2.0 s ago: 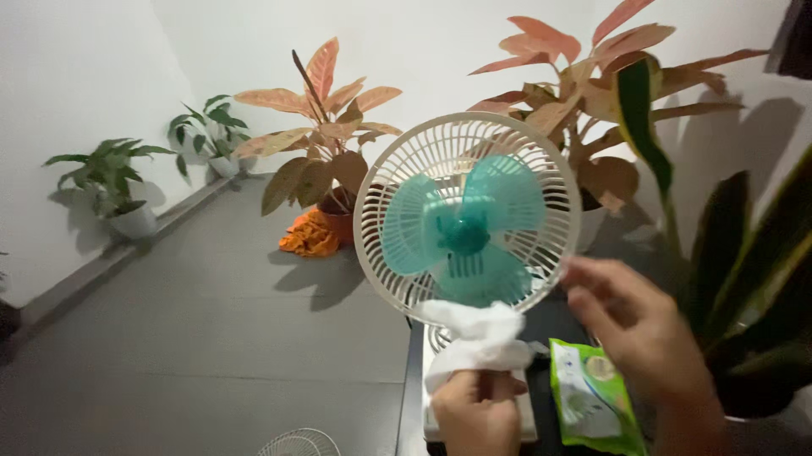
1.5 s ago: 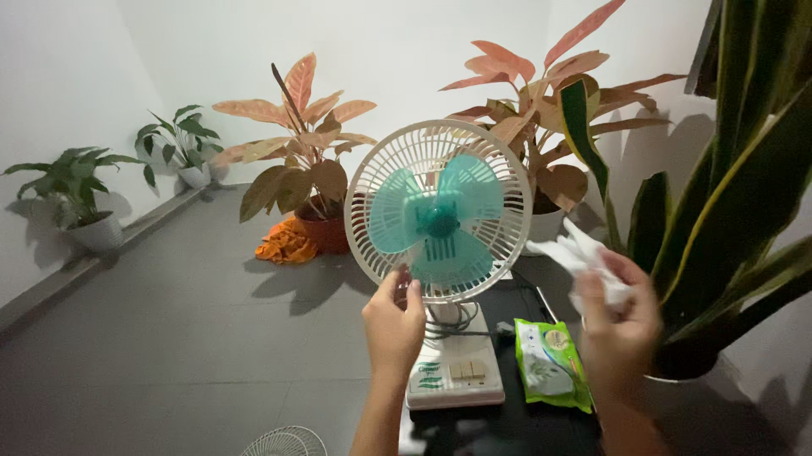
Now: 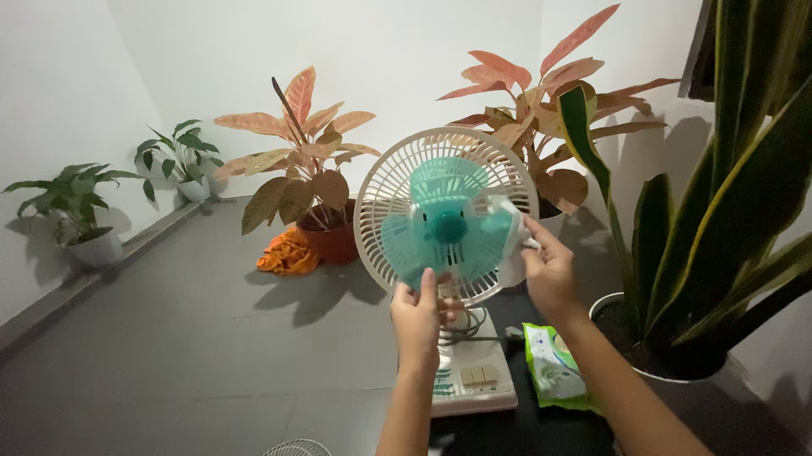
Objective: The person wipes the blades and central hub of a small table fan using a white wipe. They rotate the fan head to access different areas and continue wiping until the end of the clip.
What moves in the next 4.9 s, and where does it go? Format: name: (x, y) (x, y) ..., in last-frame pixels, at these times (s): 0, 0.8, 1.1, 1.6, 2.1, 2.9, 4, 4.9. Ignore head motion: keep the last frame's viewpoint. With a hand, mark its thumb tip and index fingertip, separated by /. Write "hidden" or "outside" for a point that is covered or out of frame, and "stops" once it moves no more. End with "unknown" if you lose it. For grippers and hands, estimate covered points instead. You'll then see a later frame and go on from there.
white wipe: (513, 238) (519, 214) (506, 279) (524, 226) (485, 240) (538, 281) (507, 324) (516, 273)
left hand: (433, 272)/(436, 280) (424, 268)/(430, 277) (425, 269)/(432, 277) (427, 272)/(432, 282) (431, 273)/(434, 287) (401, 270)/(390, 257) (442, 282)/(431, 275) (451, 285)/(442, 262)
right hand: (524, 248)/(520, 216) (541, 246)/(531, 216) (507, 281)/(492, 253) (531, 255)/(536, 240) (494, 286)/(472, 243) (566, 298)/(552, 269) (504, 281)/(505, 269) (480, 299)/(465, 273)

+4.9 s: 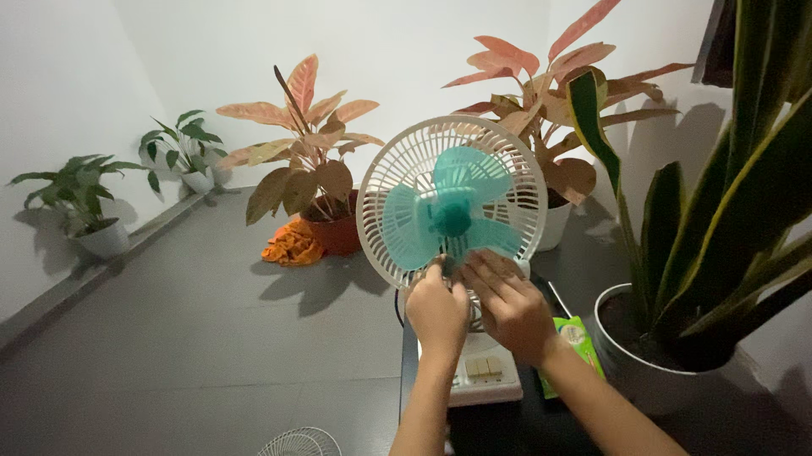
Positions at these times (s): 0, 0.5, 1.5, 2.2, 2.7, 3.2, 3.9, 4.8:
white wipe: (520, 269) (522, 268) (459, 219) (477, 241) (473, 227) (448, 210) (480, 254) (471, 250)
right hand: (483, 295)/(467, 268) (489, 291)/(474, 254) (451, 254)/(436, 238) (459, 280)/(443, 248) (446, 261)/(430, 235) (451, 244)/(438, 212) (495, 216)/(498, 204) (475, 224)/(474, 215)

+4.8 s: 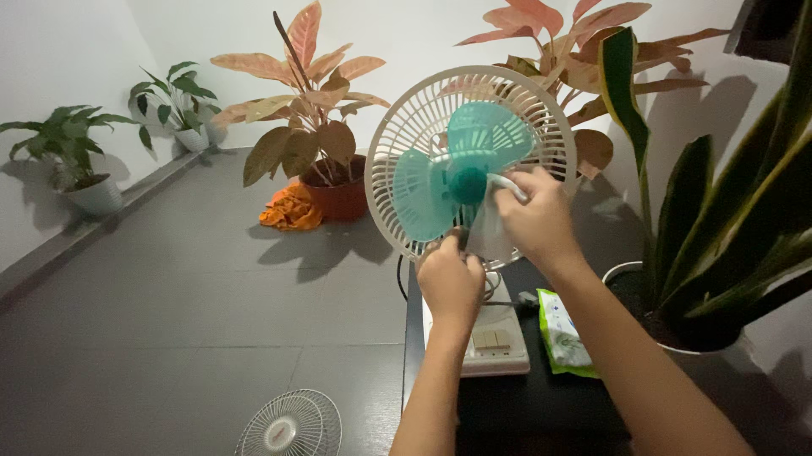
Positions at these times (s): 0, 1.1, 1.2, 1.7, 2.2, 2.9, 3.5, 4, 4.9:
white wipe: (492, 218) (488, 190) (494, 199) (491, 213) (513, 200) (490, 223) (525, 216) (537, 199) (500, 182)
right hand: (499, 190)/(497, 179) (481, 222)/(478, 206) (476, 229)/(476, 210) (489, 244)/(488, 227) (495, 224)/(496, 195) (478, 244)/(469, 217) (497, 249)/(502, 206) (505, 233)/(520, 184) (495, 197)/(493, 182)

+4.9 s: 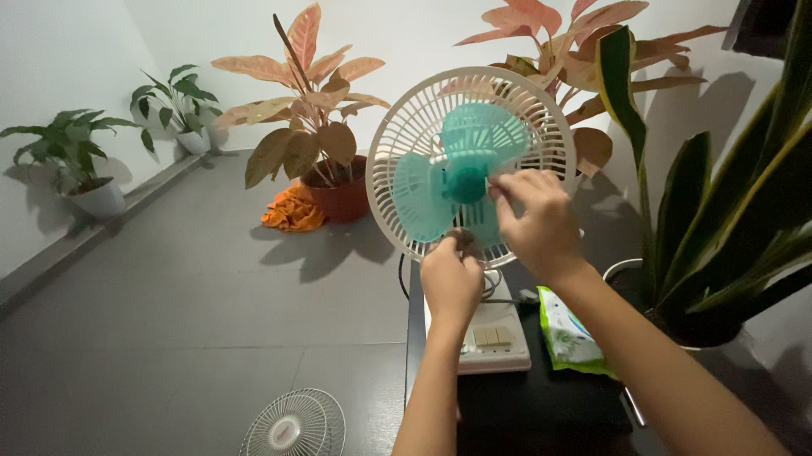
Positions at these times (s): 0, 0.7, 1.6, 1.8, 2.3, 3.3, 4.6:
white wipe: (500, 180) (518, 200) (513, 273) (514, 275) (518, 279) (545, 267) (545, 271)
left hand: (466, 254)/(469, 236) (463, 248)/(464, 236) (459, 250)/(458, 233) (460, 248)/(458, 234) (472, 235)/(466, 234) (469, 237)/(461, 236) (466, 240)/(460, 240)
right hand: (495, 195)/(493, 180) (522, 200)/(525, 189) (535, 217)/(539, 208) (537, 220)/(540, 212) (529, 225)/(531, 219) (527, 202)/(529, 196) (536, 212)/(537, 204)

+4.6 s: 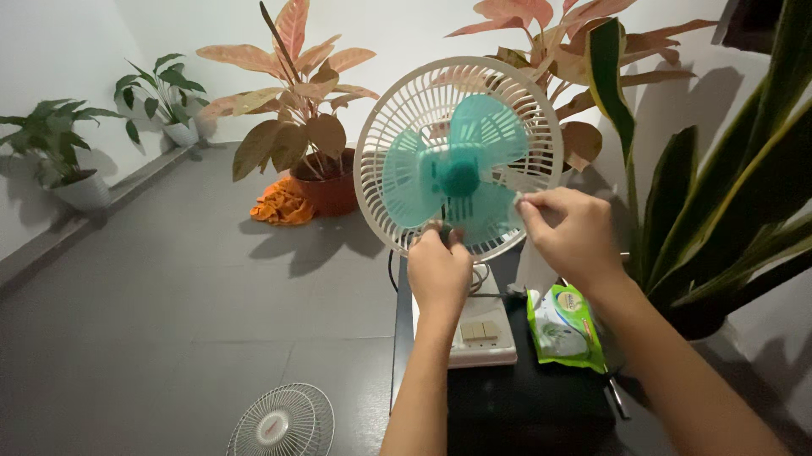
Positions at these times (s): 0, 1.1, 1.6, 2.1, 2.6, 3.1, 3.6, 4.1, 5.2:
white wipe: (533, 263) (525, 262) (491, 275) (499, 260) (484, 275) (541, 225) (511, 254) (512, 238) (511, 331)
left hand: (455, 233)/(448, 233) (453, 233)/(448, 231) (456, 239)/(450, 233) (459, 230)/(455, 231) (458, 231)/(455, 230) (459, 229)/(454, 229) (455, 234)/(451, 232) (458, 231)/(452, 228) (454, 254)/(429, 233)
right hand: (524, 205)/(525, 196) (517, 206)/(518, 200) (501, 235)/(498, 235) (523, 210)/(520, 206) (493, 233)/(491, 233) (574, 166)/(574, 159) (533, 186)/(501, 181) (581, 156)/(519, 168) (521, 296)/(506, 284)

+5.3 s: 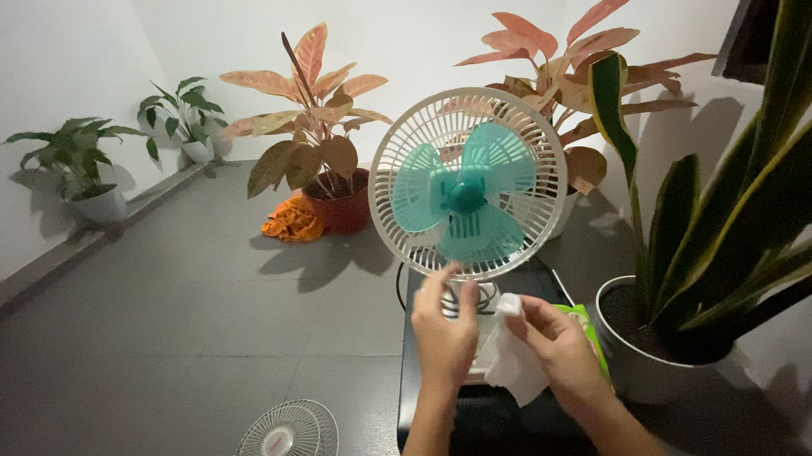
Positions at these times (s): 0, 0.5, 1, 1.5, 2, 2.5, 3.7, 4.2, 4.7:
white wipe: (511, 355) (442, 307) (452, 268) (452, 276) (458, 280) (461, 269) (466, 272) (462, 272) (496, 285)
left hand: (472, 289)/(457, 266) (418, 265)/(411, 260) (431, 235)/(432, 229) (449, 223)/(447, 222) (450, 228)/(447, 229) (444, 243)/(442, 234) (456, 222)/(457, 224) (448, 248)/(445, 246) (469, 262)/(469, 261)
right hand: (514, 322)/(505, 308) (508, 253)/(519, 232) (494, 244)/(489, 235) (497, 245)/(493, 236) (504, 243)/(497, 236) (505, 236)/(507, 234) (507, 242)/(504, 235) (511, 236)/(510, 227) (509, 240)/(506, 236)

